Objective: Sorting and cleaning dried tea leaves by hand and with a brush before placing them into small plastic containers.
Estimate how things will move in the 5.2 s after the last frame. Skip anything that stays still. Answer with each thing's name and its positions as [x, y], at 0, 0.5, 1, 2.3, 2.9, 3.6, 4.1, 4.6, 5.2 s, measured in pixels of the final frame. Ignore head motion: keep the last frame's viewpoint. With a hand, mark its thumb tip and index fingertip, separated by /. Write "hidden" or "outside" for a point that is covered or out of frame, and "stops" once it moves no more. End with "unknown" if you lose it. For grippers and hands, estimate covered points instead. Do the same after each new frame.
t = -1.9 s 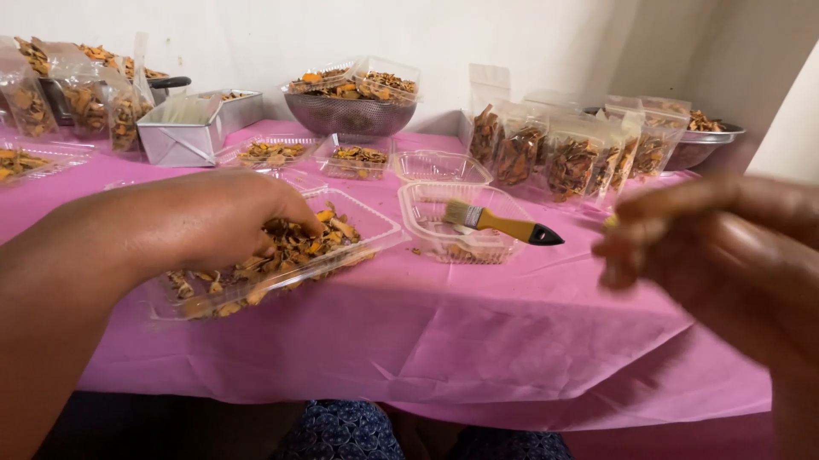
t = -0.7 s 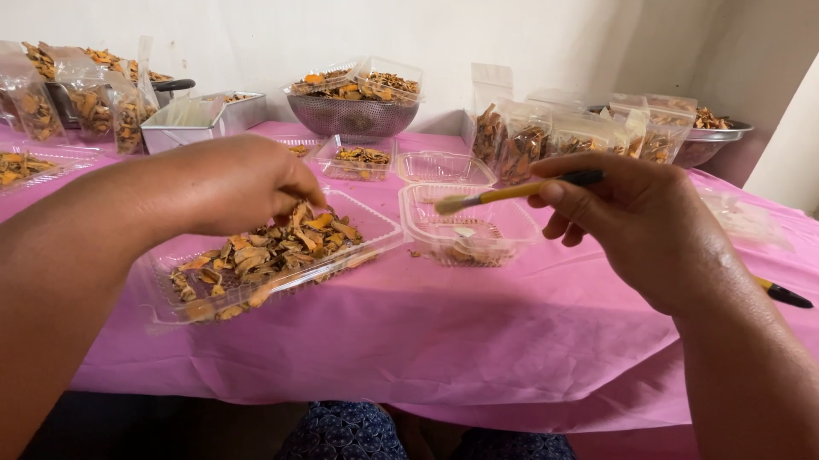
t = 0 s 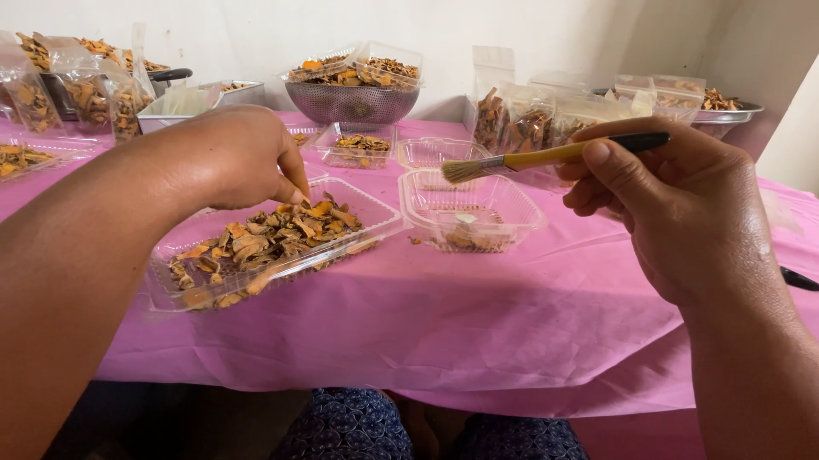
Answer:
yellow-handled paintbrush with black tip: [554, 156] [598, 136] [645, 101] [679, 142] [675, 156] [631, 177] [632, 176] [632, 177] [496, 182]
large clear clamshell container of dried leaves: [275, 243] [275, 243] [275, 243] [309, 222] [308, 213] [307, 206] [337, 217] [347, 216] [327, 220]
small brown dried leaf piece: hidden [343, 175] [439, 134] hidden hidden hidden hidden hidden hidden
left hand: [298, 201]/[301, 201] [335, 172]/[338, 177] [437, 146]/[431, 150] [211, 231]/[170, 238] [323, 229]/[314, 236] [293, 229]/[322, 225] [341, 273]/[353, 257] [315, 263]/[336, 263] [326, 211]/[349, 203]
right hand: [593, 143]/[583, 137] [629, 118]/[635, 117] [688, 83]/[664, 86] [753, 118]/[734, 125] [754, 136]/[736, 138] [673, 161]/[668, 151] [681, 160]/[673, 144] [690, 159]/[672, 156] [510, 163]/[520, 163]

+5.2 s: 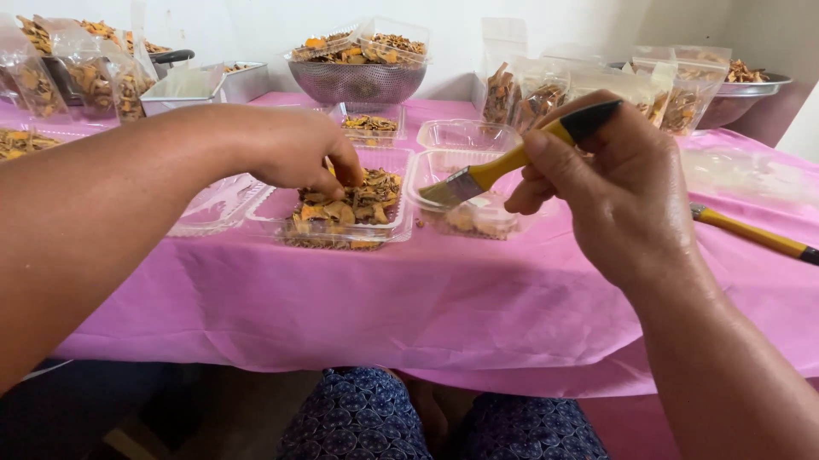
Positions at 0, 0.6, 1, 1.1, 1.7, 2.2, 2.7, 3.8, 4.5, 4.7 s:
yellow-handled paintbrush with black tip: [517, 158] [601, 153] [613, 151] [619, 147] [630, 148] [625, 149] [622, 151] [618, 147] [618, 90] [657, 67]
long tan dried leaf piece: hidden hidden hidden hidden hidden hidden hidden [358, 138] [450, 127] [452, 141]
left hand: [333, 194]/[356, 186] [339, 192]/[350, 184] [325, 192]/[346, 179] [328, 191]/[344, 183] [333, 181]/[345, 162] [324, 161]/[335, 163] [341, 187]/[333, 192] [351, 142]/[357, 134] [442, 146]/[453, 148] [450, 145]/[454, 143]
right hand: [529, 140]/[539, 139] [617, 137]/[626, 135] [632, 128]/[636, 123] [638, 126]/[645, 120] [648, 126]/[655, 120] [644, 129]/[652, 121] [640, 129]/[647, 126] [638, 124]/[637, 123] [675, 49]/[653, 90] [714, 38]/[688, 48]

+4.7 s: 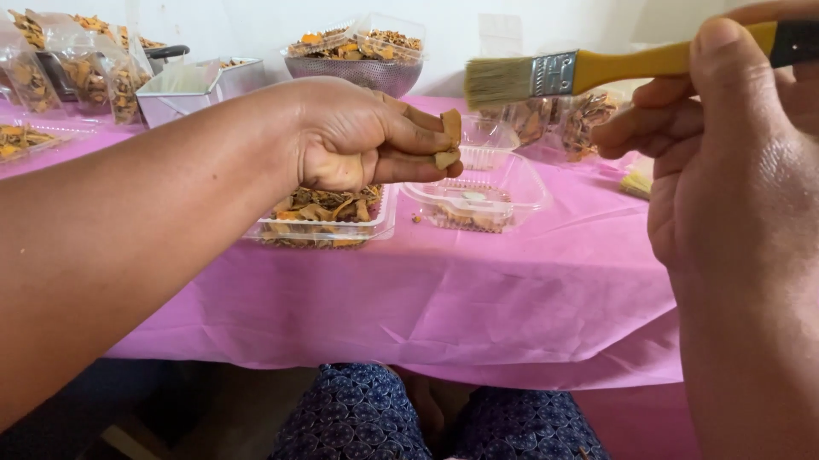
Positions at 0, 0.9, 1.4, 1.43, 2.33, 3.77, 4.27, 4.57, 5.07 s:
yellow-handled paintbrush with black tip: [653, 64] [633, 95] [696, 98] [698, 99] [680, 135] hidden [662, 166] [686, 155] [683, 163]
long tan dried leaf piece: [449, 137] [451, 108] [474, 101] [475, 105] hidden hidden hidden hidden hidden
thin brown dried leaf piece: hidden hidden hidden hidden [364, 167] [482, 153] [490, 161] [467, 139] hidden
left hand: [447, 141]/[451, 139] [446, 118]/[460, 108] [472, 110]/[471, 98] [475, 114]/[471, 99] [360, 177]/[359, 173] [469, 166]/[476, 153] [483, 161]/[486, 151] [456, 129]/[457, 132] [335, 202]/[347, 188]
right hand: [709, 36]/[684, 45] [690, 64]/[691, 92] [774, 72]/[759, 96] [779, 74]/[760, 97] [766, 113]/[743, 126] unknown

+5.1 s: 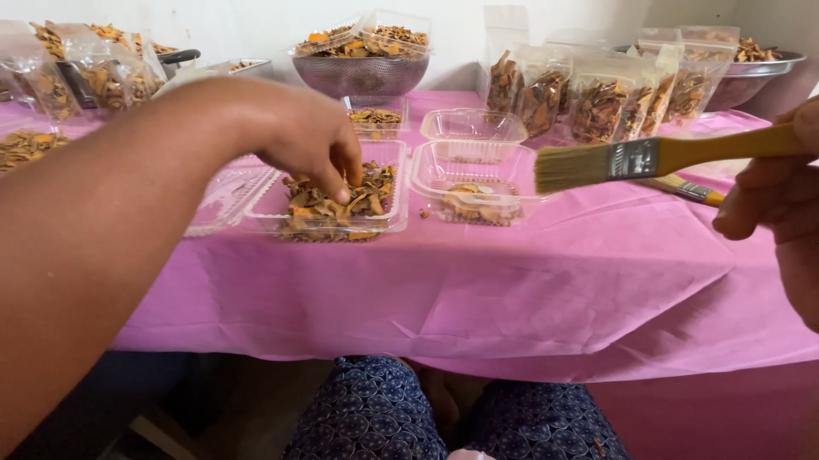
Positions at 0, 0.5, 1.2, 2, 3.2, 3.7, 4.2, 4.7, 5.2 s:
yellow-handled paintbrush with black tip: [697, 151] [691, 154] [483, 109] [513, 87] [714, 89] [716, 110] [684, 113] [674, 122] [619, 93]
small yellowish dried leaf piece: hidden hidden [361, 122] [371, 121] [488, 163] hidden hidden hidden hidden
round tan dried leaf piece: hidden hidden hidden hidden hidden [320, 210] [331, 196] [344, 156] [404, 131]
left hand: [342, 201]/[354, 186] [338, 192]/[339, 189] [366, 120]/[374, 122] [369, 123]/[379, 130] [495, 164]/[483, 160] [354, 170]/[370, 169] [305, 204]/[339, 196] [342, 167]/[353, 141] [399, 147]/[414, 125]
right hand: outside/[786, 133] [798, 133]/[776, 136] [524, 83]/[514, 100] [553, 64]/[546, 86] [802, 81]/[765, 86] [806, 99]/[769, 109] [780, 98]/[744, 106] [739, 108]/[718, 110] [639, 74]/[634, 84]

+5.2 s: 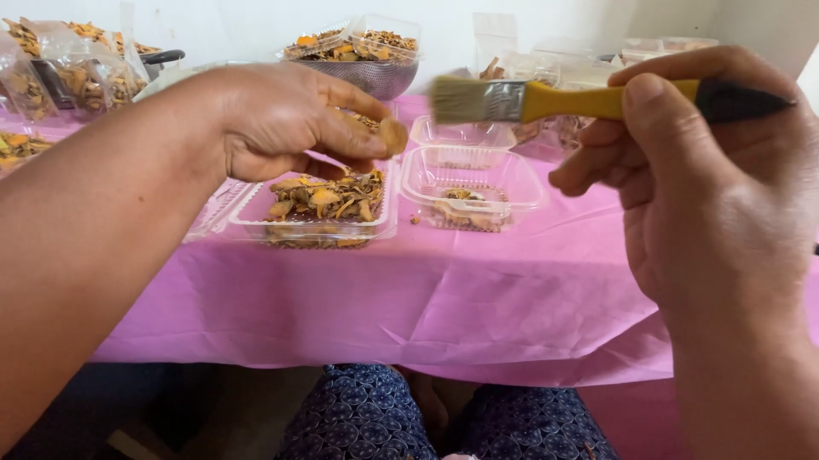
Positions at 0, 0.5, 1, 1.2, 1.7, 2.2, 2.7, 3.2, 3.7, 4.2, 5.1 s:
yellow-handled paintbrush with black tip: [601, 102] [649, 141] [698, 140] [683, 142] [674, 141] [533, 114] [523, 126] [611, 87] [697, 95] [683, 107] [647, 125]
round tan dried leaf piece: [393, 135] [438, 137] [458, 158] hidden hidden hidden hidden hidden hidden hidden hidden
orange dried leaf piece: hidden hidden hidden hidden [332, 171] [371, 106] [352, 115] [393, 135] hidden hidden hidden
stick-shaped brown dried piece: hidden hidden hidden hidden hidden hidden hidden hidden hidden [354, 200] [329, 156]
left hand: [388, 152]/[403, 129] [443, 154]/[444, 91] [451, 153]/[455, 149] [372, 151]/[394, 142] [319, 184]/[327, 176] [367, 137]/[373, 120] [351, 134]/[361, 117] [390, 148]/[399, 135] [405, 117]/[435, 119] [337, 209]/[354, 194] [310, 159]/[319, 150]
right hand: [620, 84]/[615, 94] [699, 118]/[683, 123] [790, 122]/[756, 120] [776, 123]/[743, 126] [771, 120]/[733, 122] [565, 85]/[567, 98] [556, 95]/[546, 107] [628, 70]/[617, 83] [785, 82]/[751, 85] [763, 96]/[737, 102] [716, 111]/[694, 114]

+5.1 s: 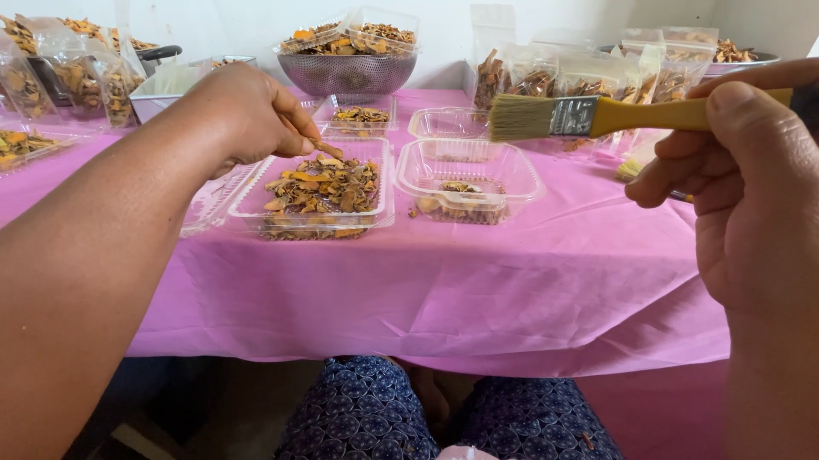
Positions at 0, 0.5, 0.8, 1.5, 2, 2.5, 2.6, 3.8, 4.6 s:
yellow-handled paintbrush with black tip: [653, 115] [630, 109] [639, 91] [703, 134] [685, 142] [693, 140] [693, 141] [712, 92] hidden
stick-shaped brown dried piece: [329, 151] [360, 134] [410, 143] hidden hidden hidden hidden hidden hidden
dark brown dried leaf piece: hidden hidden hidden hidden hidden hidden hidden [456, 207] [471, 156]
left hand: [310, 154]/[318, 145] [344, 147]/[344, 132] [394, 152]/[393, 142] [449, 124]/[439, 126] [300, 191]/[313, 179] [295, 168]/[305, 160] [294, 173]/[302, 176] [443, 206]/[453, 192] [465, 162]/[472, 147]
right hand: [724, 100]/[701, 103] [683, 95]/[662, 99] [697, 74]/[684, 86] [810, 116]/[772, 112] [797, 123]/[753, 121] [807, 128]/[763, 118] [810, 130]/[763, 119] outside/[765, 82] unknown

